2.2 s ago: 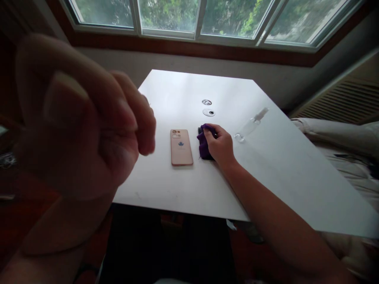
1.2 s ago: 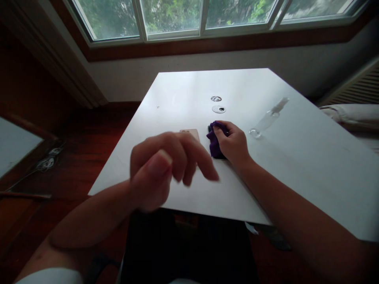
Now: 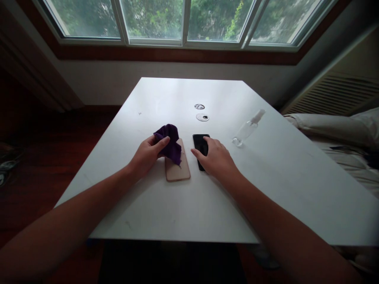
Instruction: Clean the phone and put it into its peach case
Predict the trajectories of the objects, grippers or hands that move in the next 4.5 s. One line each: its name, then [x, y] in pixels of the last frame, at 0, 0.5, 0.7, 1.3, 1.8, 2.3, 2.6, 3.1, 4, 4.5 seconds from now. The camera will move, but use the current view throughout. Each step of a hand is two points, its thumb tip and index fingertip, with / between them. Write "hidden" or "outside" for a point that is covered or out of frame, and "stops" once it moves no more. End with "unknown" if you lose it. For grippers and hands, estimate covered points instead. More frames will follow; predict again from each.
purple cleaning cloth: [170, 143] [162, 141] [166, 144] [156, 151] [168, 157] [141, 125] [167, 139] [191, 166] [207, 149] [233, 130]
black-screen smartphone: [201, 151] [203, 150] [204, 151] [204, 148] [198, 146] [194, 151] [193, 149] [175, 154] [177, 163] [181, 175]
peach phone case: [177, 162] [177, 162] [177, 162] [177, 162] [180, 153] [169, 151] stops
left hand: [170, 138]/[171, 137] [160, 133]/[159, 133] [163, 136]/[161, 137] [156, 147]/[163, 144] [178, 150]/[178, 156] [152, 131]/[145, 115] [166, 137]/[165, 127] [175, 145]/[183, 146] [178, 151]/[186, 150] [176, 147]/[197, 161]
right hand: [194, 148]/[204, 137] [199, 151]/[209, 139] [197, 153]/[211, 137] [201, 142]/[197, 144] [197, 137]/[190, 138] [192, 141]/[188, 143] [192, 142]/[188, 140] [196, 138]/[192, 138] [217, 127]/[226, 118] [224, 125]/[240, 108]

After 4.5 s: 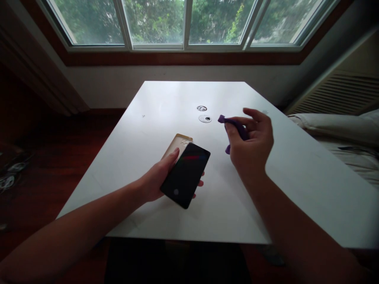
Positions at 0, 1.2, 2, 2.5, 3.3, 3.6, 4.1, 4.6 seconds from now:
purple cleaning cloth: [236, 130] [172, 159] [170, 161] [192, 154] [206, 138] [200, 142] [183, 152] [203, 146]
black-screen smartphone: [185, 174] [175, 151] [173, 150] [193, 177] [192, 163] [189, 161] [181, 158] [188, 164]
left hand: [180, 147]/[201, 161] [150, 133]/[186, 140] [148, 132]/[185, 137] [173, 147]/[204, 153] [185, 153]/[191, 158] [181, 150]/[188, 153] [160, 138]/[180, 150] [180, 148]/[189, 160]
right hand: [227, 126]/[242, 110] [167, 191]/[161, 159] [168, 187]/[165, 155] [183, 159]/[192, 133] [211, 134]/[208, 125] [205, 141]/[206, 124] [175, 183]/[161, 164] [198, 143]/[200, 129]

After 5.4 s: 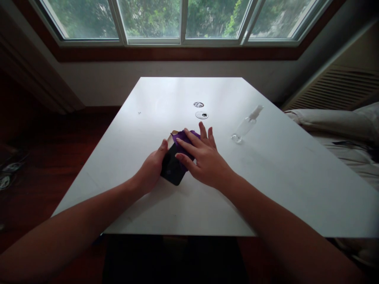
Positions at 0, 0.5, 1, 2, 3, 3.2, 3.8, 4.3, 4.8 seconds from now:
purple cleaning cloth: [186, 143] [180, 151] [176, 154] [177, 154] [172, 151] [171, 156] [169, 148] [169, 150] [174, 149]
black-screen smartphone: [178, 161] [178, 153] [175, 154] hidden [173, 151] [174, 148] [167, 147] [169, 148] [170, 146]
left hand: [168, 140]/[180, 149] [157, 135]/[175, 147] [158, 133]/[179, 143] [158, 134]/[178, 142] [154, 135]/[176, 142] [153, 134]/[175, 141] [149, 133]/[168, 139] [156, 135]/[170, 141] [167, 143]/[168, 147]
right hand: [177, 157]/[177, 138] [169, 210]/[157, 178] [175, 170]/[169, 147] [177, 183]/[168, 156] [165, 178]/[159, 154] [165, 179]/[158, 154] [174, 165]/[168, 144] [172, 168]/[167, 146] [194, 136]/[195, 132]

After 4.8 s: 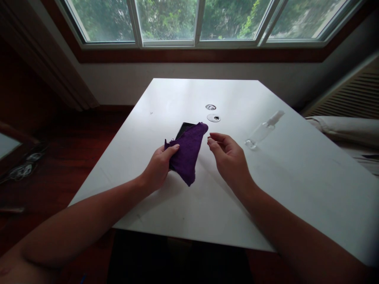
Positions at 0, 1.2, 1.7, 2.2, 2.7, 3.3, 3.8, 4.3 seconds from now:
purple cleaning cloth: [188, 151] [195, 158] [189, 153] [182, 152] [195, 167] [196, 165] [209, 155] [199, 159]
black-screen smartphone: [184, 148] [193, 163] [190, 150] [183, 149] [198, 156] [200, 157] [208, 153] [201, 157]
left hand: [181, 144]/[181, 149] [185, 144]/[197, 150] [176, 139]/[191, 144] [179, 141]/[186, 142] [194, 154]/[196, 151] [193, 149]/[199, 155] [196, 158]/[194, 152] [183, 145]/[183, 136]
right hand: [209, 139]/[210, 135] [200, 156]/[191, 145] [180, 184]/[175, 154] [178, 179]/[180, 149] [200, 155]/[194, 148] [209, 139]/[208, 135] [224, 133]/[224, 132] [217, 138]/[216, 137]

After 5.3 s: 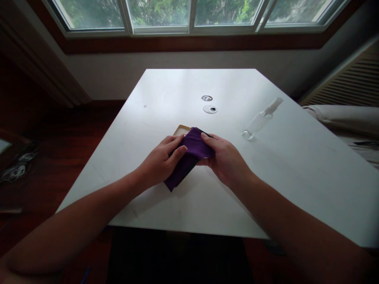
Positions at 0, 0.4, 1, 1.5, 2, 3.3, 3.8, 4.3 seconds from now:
purple cleaning cloth: [188, 155] [197, 147] [202, 137] [199, 140] [197, 144] [188, 145] [186, 150] [189, 151]
black-screen smartphone: [188, 156] [191, 152] [201, 138] [198, 142] [195, 144] hidden hidden hidden
left hand: [186, 149]/[188, 134] [198, 186]/[211, 153] [192, 170]/[200, 155] [191, 165]/[196, 144] [191, 158]/[197, 144] [194, 163]/[197, 129] [197, 165]/[195, 126] [196, 166]/[190, 125]
right hand: [201, 134]/[196, 135] [209, 131]/[204, 131] [226, 126]/[222, 122] [215, 133]/[212, 127] [208, 135]/[204, 130] [212, 127]/[184, 126] [199, 134]/[178, 133] [183, 149]/[179, 145]

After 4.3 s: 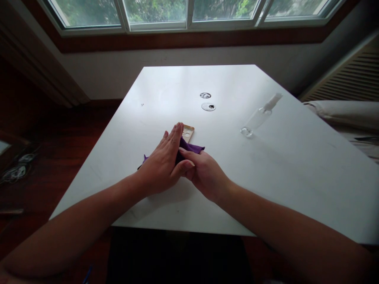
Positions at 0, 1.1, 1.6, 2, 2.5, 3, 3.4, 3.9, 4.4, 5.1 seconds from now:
purple cleaning cloth: [185, 150] [196, 142] [195, 139] [191, 136] [206, 136] [238, 158] [252, 169] [241, 169] [211, 148] [203, 145]
black-screen smartphone: hidden [190, 149] [189, 148] [189, 147] [199, 153] [214, 172] [221, 185] [214, 181] [196, 163] [194, 167]
left hand: [193, 165]/[186, 123] [169, 132]/[184, 140] [164, 130]/[193, 138] [170, 133]/[193, 130] [206, 182]/[213, 153] [211, 219]/[222, 164] [216, 240]/[222, 162] [195, 203]/[226, 161] [199, 169]/[199, 165] [200, 166]/[185, 165]
right hand: [179, 148]/[175, 144] [211, 125]/[204, 121] [207, 119]/[200, 116] [205, 129]/[221, 102] [215, 131]/[237, 91] [299, 141]/[246, 131] [314, 114]/[258, 162] [282, 117]/[238, 156] [228, 110]/[214, 127] [209, 116]/[213, 137]

